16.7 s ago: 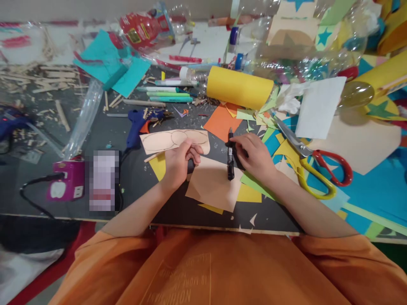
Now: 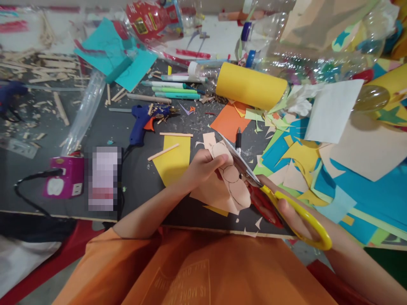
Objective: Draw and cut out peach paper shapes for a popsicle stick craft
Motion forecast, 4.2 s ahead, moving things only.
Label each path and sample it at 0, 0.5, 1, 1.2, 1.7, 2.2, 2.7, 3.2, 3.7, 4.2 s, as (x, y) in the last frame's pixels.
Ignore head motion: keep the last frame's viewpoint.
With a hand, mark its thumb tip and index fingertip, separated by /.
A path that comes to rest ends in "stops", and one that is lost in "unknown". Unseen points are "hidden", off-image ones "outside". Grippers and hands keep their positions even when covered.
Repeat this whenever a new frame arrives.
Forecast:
scissors with red and yellow handles: hidden hidden (265, 187) (268, 188) (268, 188) (276, 169) (281, 158) (284, 156) stops
peach paper strip with drawn propeller shape: (230, 174) (226, 173) (224, 176) (223, 179) (218, 177) (215, 170) (216, 157) (222, 166) (228, 140) (211, 154)
left hand: (231, 157)/(217, 170) (226, 154)/(219, 167) (226, 151)/(222, 168) (235, 155)/(227, 173) (236, 156)/(227, 172) (231, 155)/(229, 163) (228, 150)/(223, 143) (241, 164)/(232, 167) (220, 142)/(214, 140) (231, 154)/(229, 165)

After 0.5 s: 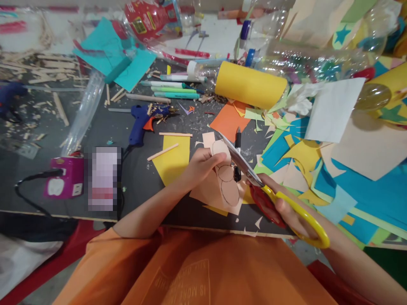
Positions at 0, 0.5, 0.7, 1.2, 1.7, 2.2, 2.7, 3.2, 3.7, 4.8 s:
scissors with red and yellow handles: hidden (265, 187) (267, 188) (268, 188) (276, 169) (281, 158) stops
peach paper strip with drawn propeller shape: (226, 173) (223, 176) (223, 179) (218, 177) (214, 170) (215, 157) (222, 166) (228, 140) (210, 154) (198, 140)
left hand: (225, 154)/(219, 167) (226, 151)/(222, 168) (234, 155)/(226, 173) (236, 156)/(227, 172) (231, 155)/(229, 163) (227, 150)/(222, 142) (240, 164)/(232, 167) (220, 142)/(214, 140) (231, 154)/(229, 165) (223, 146)/(217, 164)

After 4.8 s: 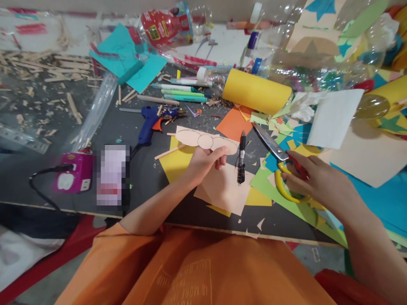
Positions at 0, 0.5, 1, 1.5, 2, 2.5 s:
scissors with red and yellow handles: (285, 161) (294, 176) (265, 182) (258, 180) (259, 180) (263, 184)
left hand: (228, 147)/(223, 165) (232, 149)/(226, 162) (228, 146)/(230, 162) stops
right hand: (282, 172)/(285, 154) (308, 205)/(279, 183) (276, 194)/(252, 199) (267, 191)/(246, 195) (269, 197)/(245, 190) (276, 202)/(247, 186)

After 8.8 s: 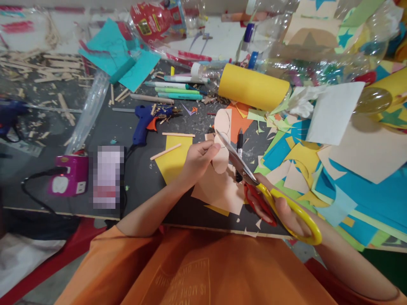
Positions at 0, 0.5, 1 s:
left hand: (219, 145)/(206, 160) (224, 146)/(218, 165) (237, 151)/(227, 170)

